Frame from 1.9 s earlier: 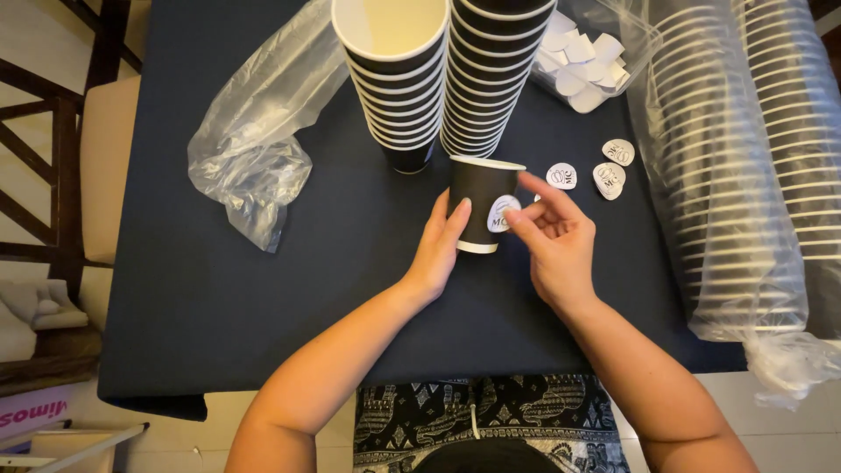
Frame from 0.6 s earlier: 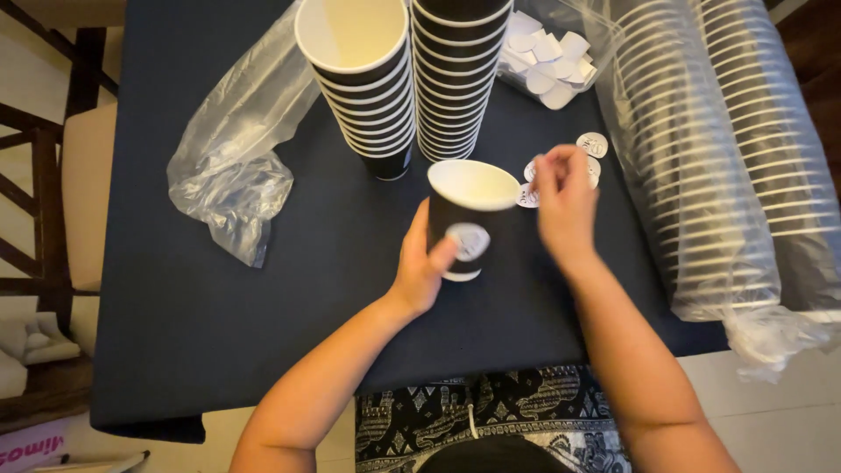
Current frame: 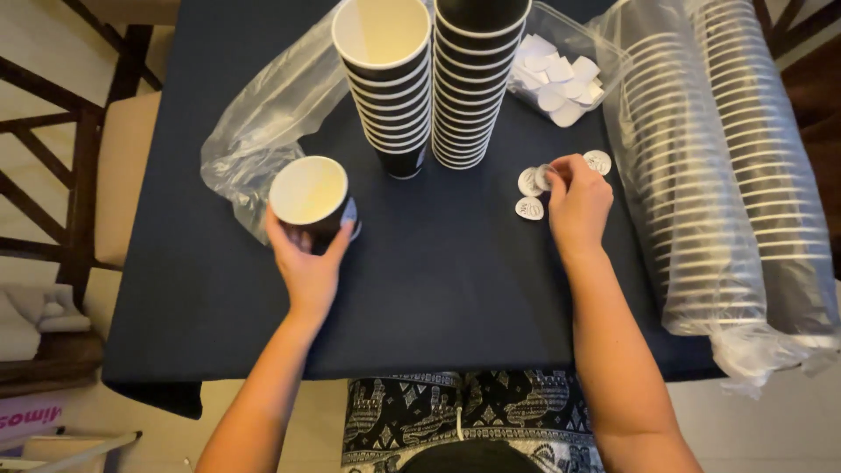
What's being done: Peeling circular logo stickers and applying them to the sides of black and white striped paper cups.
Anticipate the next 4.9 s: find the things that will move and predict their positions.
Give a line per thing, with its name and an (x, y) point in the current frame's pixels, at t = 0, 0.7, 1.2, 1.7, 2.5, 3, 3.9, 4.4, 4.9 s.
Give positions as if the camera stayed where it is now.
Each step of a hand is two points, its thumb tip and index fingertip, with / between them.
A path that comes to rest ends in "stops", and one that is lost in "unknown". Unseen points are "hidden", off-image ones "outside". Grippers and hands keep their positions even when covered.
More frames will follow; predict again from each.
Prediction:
black paper cup with white rim: (315, 204) (382, 12) (372, 39) stops
round white logo sticker: (350, 214) (419, 42) hidden hidden hidden hidden hidden hidden hidden
round white logo sticker: (544, 176) (542, 167) (540, 173) hidden hidden hidden hidden (521, 168) (512, 178)
stack of upside-down black paper cups: (465, 108) (465, 108) (465, 108) (509, 182) (505, 193) (499, 92) stops
short stack of upside-down black paper cups: (477, 39) (477, 39) (477, 39) (516, 116) (466, 95) (391, 223) (377, 222) (306, 214) (306, 214)
black paper cup with white rim: (482, 11) (482, 11) (519, 29) (561, 50) (415, 19) (442, 214) (486, 229) (500, 213) (440, 222)
left hand: (358, 221)/(279, 194) (445, 48)/outside unknown
right hand: (545, 175)/(551, 170) (552, 164)/(553, 160) (551, 176)/(559, 158) (517, 212)/(551, 136) (468, 203)/(527, 150) (481, 141)/(558, 99) (482, 230)/(503, 195) (537, 194)/(510, 173) (511, 195)/(510, 182)

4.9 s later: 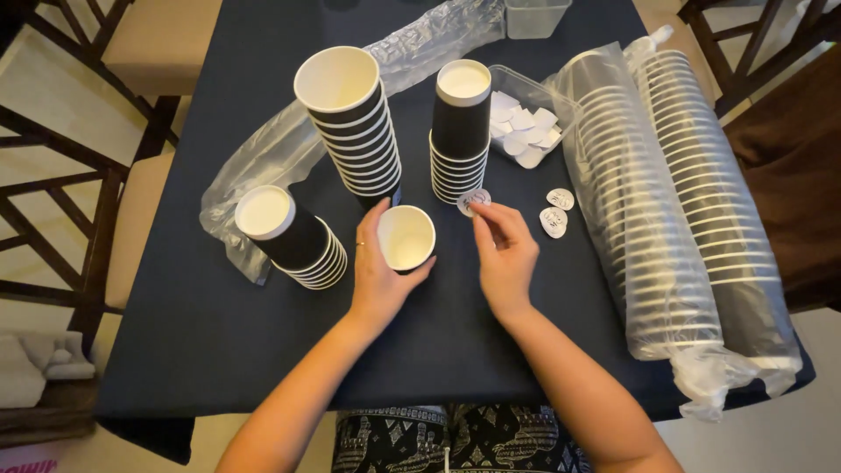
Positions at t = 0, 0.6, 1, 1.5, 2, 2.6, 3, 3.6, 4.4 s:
round white logo sticker: (473, 202) (490, 213) (481, 220) (410, 178) (425, 183) (423, 191) stops
black paper cup with white rim: (405, 240) (370, 214) stops
left hand: (433, 263)/(382, 204) (476, 224)/(487, 214) (482, 215)/(491, 193) (417, 182)/(409, 146) (431, 184)/(424, 160) (428, 195)/(420, 163) (429, 197)/(420, 162) stops
right hand: (474, 218)/(472, 206) (480, 225)/(485, 218) (499, 224)/(502, 220) (442, 189)/(442, 186) (454, 192)/(451, 190) (457, 203)/(454, 202) stops

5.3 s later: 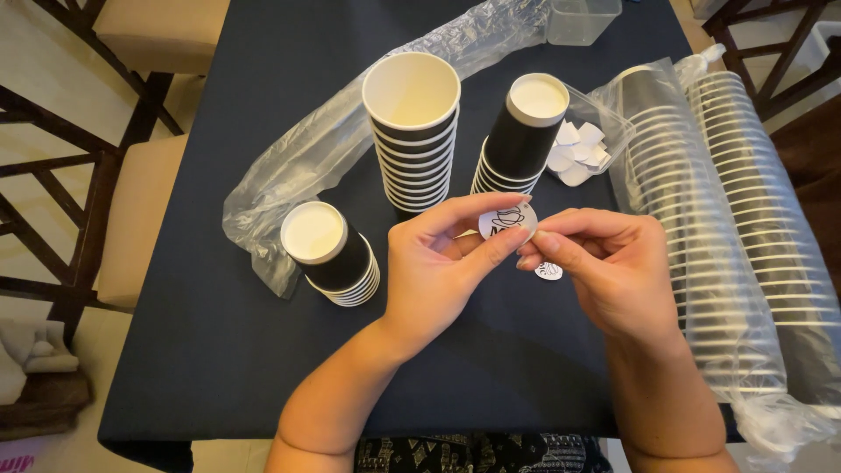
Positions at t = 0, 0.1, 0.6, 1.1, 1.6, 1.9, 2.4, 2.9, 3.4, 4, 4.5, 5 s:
round white logo sticker: (507, 221) (507, 220) (509, 221) (508, 222) (508, 222) (510, 219) (521, 211) (535, 217) (500, 184) (533, 200) (530, 203) (577, 217)
round white sticker backing paper: hidden hidden hidden hidden hidden hidden hidden (550, 224) (567, 194) (581, 168) hidden hidden
left hand: (526, 238)/(514, 195) (527, 238)/(516, 195) (530, 236)/(519, 194) (530, 237)/(519, 198) (527, 231)/(517, 200) (529, 229)/(519, 196) (537, 229)/(529, 203) (540, 231)/(547, 206) (499, 203)/(507, 200) (524, 224)/(512, 183) (532, 227)/(519, 193) (490, 308)/(435, 232)
right hand: (539, 236)/(534, 237) (538, 237)/(534, 236) (536, 235)/(533, 234) (535, 235)/(533, 236) (532, 235)/(531, 233) (535, 234)/(533, 231) (542, 234)/(543, 235) (550, 233)/(552, 236) (602, 204)/(599, 206) (607, 162)/(603, 163) (549, 197)/(539, 199) (578, 212)/(585, 207)

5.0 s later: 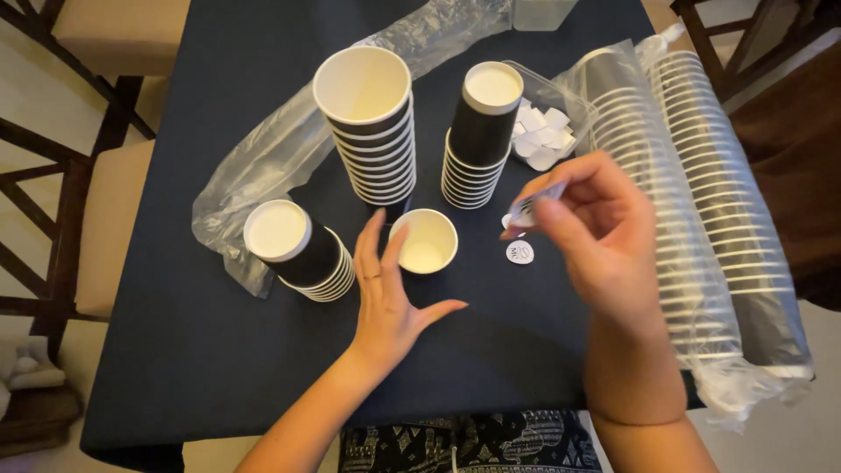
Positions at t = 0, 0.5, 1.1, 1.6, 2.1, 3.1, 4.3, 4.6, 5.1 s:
round white logo sticker: (534, 205) (536, 216) (633, 202) (597, 256) (598, 292) (502, 255) (487, 235) (490, 312) (311, 198)
black paper cup with white rim: (423, 243) (449, 254) (479, 194) (466, 239) (457, 238) (475, 230) (477, 225) (469, 267) (233, 181)
left hand: (464, 298)/(403, 227) (466, 275)/(430, 224) (441, 180)/(504, 171) (463, 247)/(507, 193) (486, 262)/(479, 180) (477, 226)/(472, 168) (474, 217)/(469, 171) (467, 287)/(433, 182) (323, 195)/(28, 182)
right hand: (534, 200)/(542, 194) (528, 224)/(550, 207) (624, 209)/(654, 153) (608, 258)/(613, 240) (623, 293)/(642, 268) (512, 245)/(539, 246) (499, 236)/(539, 231) (571, 257)/(575, 273) (537, 225)/(544, 198)

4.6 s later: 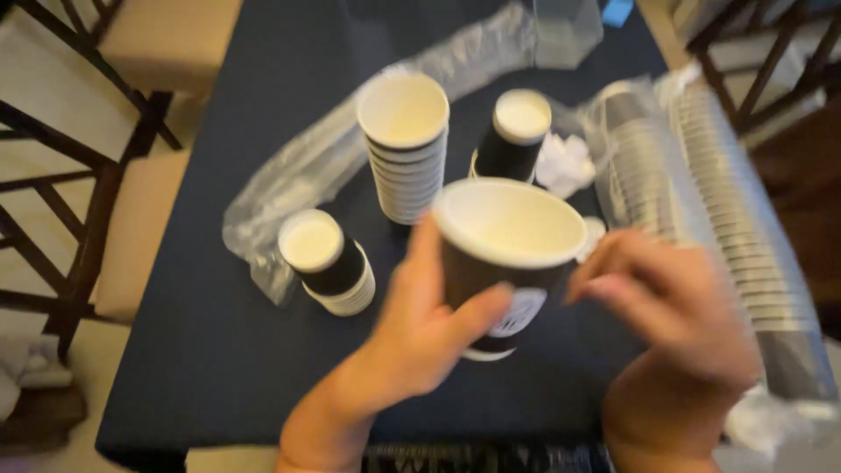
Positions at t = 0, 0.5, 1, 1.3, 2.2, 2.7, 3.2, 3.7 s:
round white logo sticker: (516, 313) (346, 195) (362, 206) (356, 202) hidden hidden hidden hidden
black paper cup with white rim: (502, 267) (280, 173) (322, 176) (316, 176) (241, 174) (380, 65) (450, 82) (450, 82)
round white logo sticker: hidden hidden hidden hidden (547, 209) (576, 178) (611, 182) (546, 223)
left hand: (497, 287)/(463, 186) (356, 194)/(98, 166) (370, 213)/(295, 180) (363, 214)/(287, 183) (289, 218)/(175, 146) (432, 94)/(292, 14) (454, 112)/(338, 71) (533, 242)/(545, 230)
right hand: (595, 265)/(597, 281) (553, 236)/(560, 209) (550, 247)/(553, 229) (551, 241)/(551, 239) (561, 209)/(565, 214) (589, 185)/(593, 168) (615, 186)/(618, 167) (563, 242)/(564, 233)

